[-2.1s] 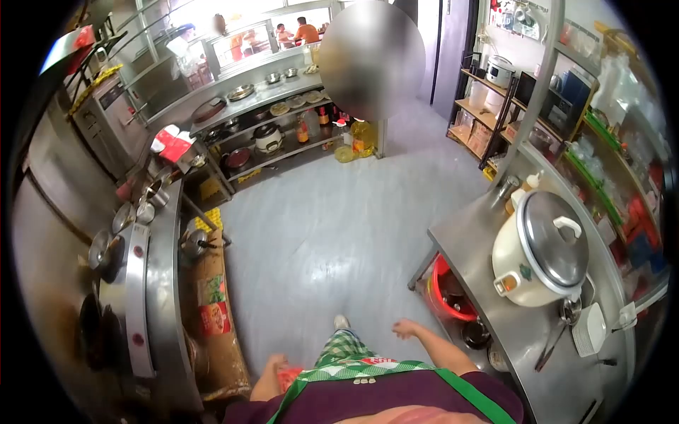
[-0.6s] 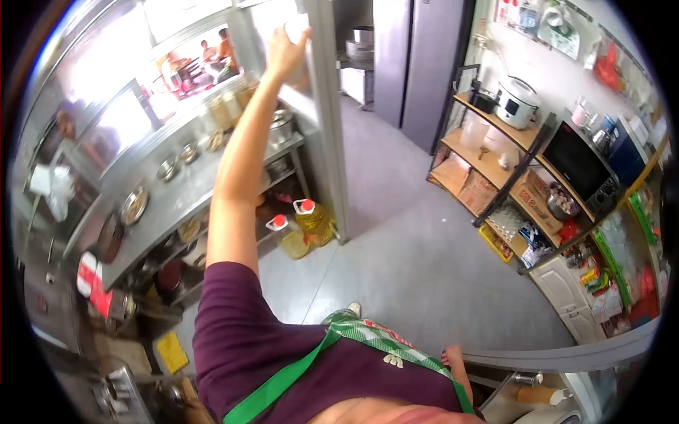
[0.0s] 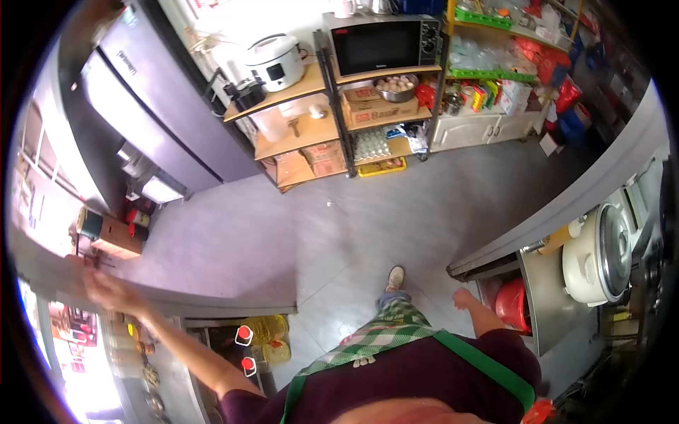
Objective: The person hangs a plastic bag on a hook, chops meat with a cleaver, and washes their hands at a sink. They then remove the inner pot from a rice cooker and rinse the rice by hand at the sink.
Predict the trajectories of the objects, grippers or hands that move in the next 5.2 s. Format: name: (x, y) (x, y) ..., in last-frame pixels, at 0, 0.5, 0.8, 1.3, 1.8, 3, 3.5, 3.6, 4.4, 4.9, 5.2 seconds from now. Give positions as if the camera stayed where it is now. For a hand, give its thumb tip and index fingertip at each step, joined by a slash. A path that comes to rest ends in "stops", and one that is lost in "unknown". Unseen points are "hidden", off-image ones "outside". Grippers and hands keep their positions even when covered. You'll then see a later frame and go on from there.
left hand: (97, 270)/(87, 268) (337, 262)/(336, 262) (358, 203)/(357, 206) (486, 100)/(487, 104) (487, 129)/(484, 130) (561, 124)/(561, 125) (592, 115)/(591, 115) (597, 114)/(596, 115) (591, 114)/(591, 115) (617, 103)/(617, 104) (626, 101)/(626, 101)
right hand: (451, 299)/(452, 303) (443, 207)/(443, 209) (455, 162)/(454, 165) (498, 238)/(495, 243) (546, 189)/(545, 194) (612, 143)/(612, 147) (630, 137)/(631, 136) (634, 133)/(636, 131) (651, 127)/(653, 124) (650, 132)/(652, 130) (641, 123)/(643, 122)

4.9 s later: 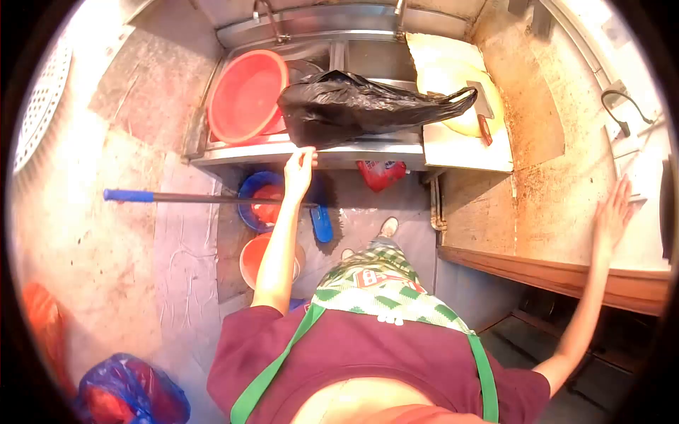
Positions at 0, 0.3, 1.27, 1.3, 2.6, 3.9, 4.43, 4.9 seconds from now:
black plastic bag: (350, 108) (367, 102) (356, 125) (356, 126) (399, 53) (464, 44) stops
red plastic colander: (248, 96) (248, 96) (248, 96) (248, 96) (248, 96) (283, 87) (366, 67) (368, 69)
left hand: (310, 153)/(313, 150) (346, 73)/(344, 69) (327, 79)/(327, 72) (326, 78)/(327, 71) (320, 152)/(320, 151) (275, 139)/(276, 136) (336, 95)/(336, 94) (343, 93)/(342, 94)
right hand: (604, 204)/(617, 180) (528, 128)/(538, 108) (414, 124)/(426, 109) (414, 127)/(426, 112) outside (462, 63)/(462, 60) (455, 108)/(453, 106) (441, 97)/(439, 96)

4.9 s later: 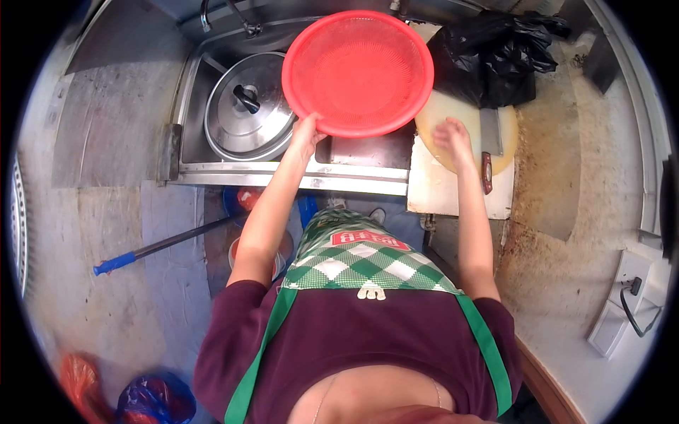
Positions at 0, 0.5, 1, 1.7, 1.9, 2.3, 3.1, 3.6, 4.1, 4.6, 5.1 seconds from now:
large steel lid with black handle: (253, 106) (253, 106) (253, 106) (254, 103) (245, 98) (194, 118) (249, 97) (374, 112) (545, 228) (587, 267) (519, 226)
left hand: (320, 114)/(320, 112) (324, 114)/(323, 110) (327, 94)/(325, 98) (246, 92)/(247, 101) (215, 92)/(221, 97) (187, 122)/(191, 126) (199, 93)/(208, 108) (344, 82)/(332, 77) (482, 116)/(452, 116) (507, 56)/(486, 96) (488, 98)/(479, 122)
right hand: (447, 125)/(445, 120) (451, 55)/(447, 53) (457, 128)/(454, 125) (432, 164)/(430, 161) (426, 158)/(424, 154) (412, 153)/(408, 149) (442, 203)/(438, 200) (449, 224)/(444, 223) (468, 255)/(460, 236) (507, 262)/(495, 233) (505, 230)/(498, 219)

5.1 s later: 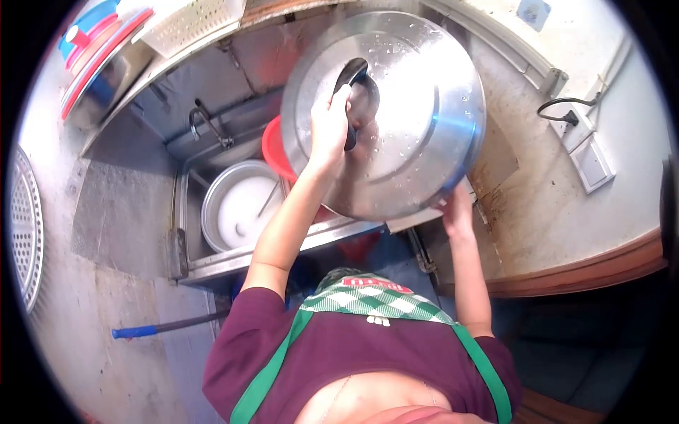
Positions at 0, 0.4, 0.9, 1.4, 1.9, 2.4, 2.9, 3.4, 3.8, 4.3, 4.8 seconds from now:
large steel lid with black handle: (383, 114) (335, 120) (327, 118) (326, 126) (401, 80) (350, 59) outside outside outside outside outside
left hand: (345, 87)/(350, 101) (317, 102)/(316, 107) (313, 101)/(314, 109) (309, 111)/(307, 120) (317, 71)/(330, 82) (341, 57)/(352, 61) (317, 111)/(328, 103) (267, 154)/(272, 146) (261, 178)/(266, 171) (270, 193)/(275, 187) (264, 198)/(269, 197)
right hand: (449, 180)/(441, 179) (395, 160)/(407, 127) (391, 193)/(397, 164) (399, 182)/(405, 164) (388, 188)/(364, 193) (473, 121)/(453, 109) outside outside outside outside outside

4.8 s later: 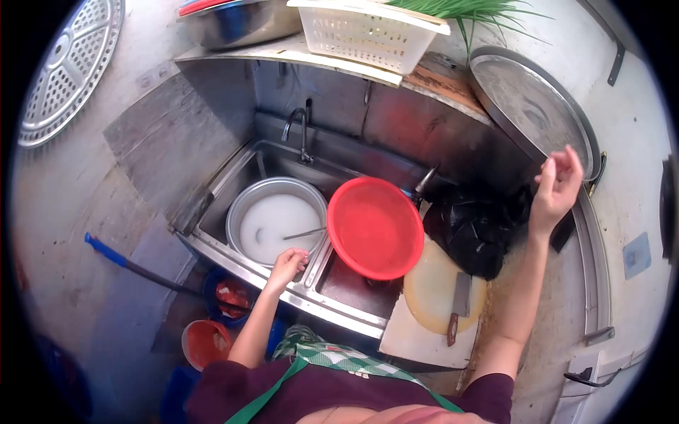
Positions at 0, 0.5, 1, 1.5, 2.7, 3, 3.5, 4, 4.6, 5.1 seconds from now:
long metal ladle: (301, 234) (301, 234) (301, 234) (301, 234) (301, 234) (301, 234) (301, 234) (301, 234) (293, 234) (277, 242)
left hand: (302, 252)/(307, 254) (288, 203)/(292, 206) (296, 185)/(300, 188) (294, 180)/(297, 183) (309, 230)/(312, 232) (323, 236)/(313, 230) (337, 222)/(337, 211) (278, 224)/(282, 225) (214, 239)/(218, 240) (223, 243)/(226, 243)
right hand: (551, 160)/(566, 147) (414, 10)/outside (411, 33)/(375, 2) (401, 15)/(383, 3) (452, 189)/(453, 169) (428, 240)/(430, 229) (417, 273)/(420, 267) (350, 226)/(352, 223) (307, 234)/(308, 229) (295, 242)/(296, 242)

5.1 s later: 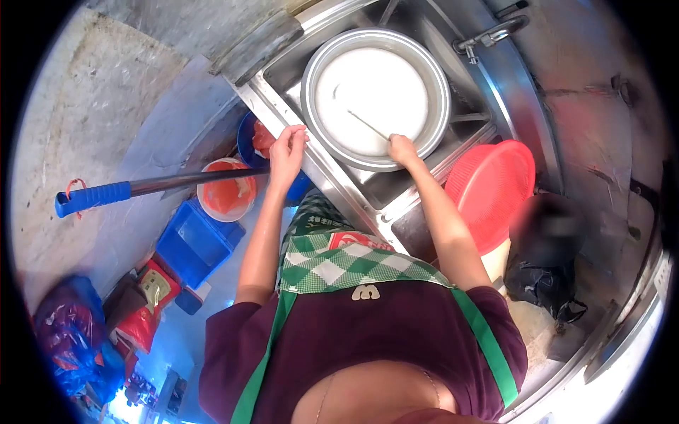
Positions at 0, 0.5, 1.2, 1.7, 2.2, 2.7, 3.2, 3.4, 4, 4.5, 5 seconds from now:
long metal ladle: (368, 125) (384, 123) (398, 134) (422, 143) (412, 152) (434, 153) (452, 163) (445, 176) (477, 279) (472, 300) (471, 286)
left hand: (301, 132)/(305, 129) (319, 138)/(322, 135) (400, 158)/(399, 138) (417, 118)/(417, 93) (413, 88)/(412, 79) (387, 76)/(402, 80) (393, 49)/(401, 62) (401, 71)/(414, 83) (341, 102)/(340, 100) (359, 99)/(359, 100) (332, 90)/(336, 91)
right hand: (392, 142)/(392, 139) (394, 168)/(390, 178) (401, 171)/(393, 184) (423, 183)/(415, 198) (421, 201)/(415, 217) (432, 199)/(422, 216) (437, 214)/(434, 222) (429, 208)/(429, 218) (446, 308)/(449, 308) (449, 301)/(444, 300) (462, 288)/(457, 294)

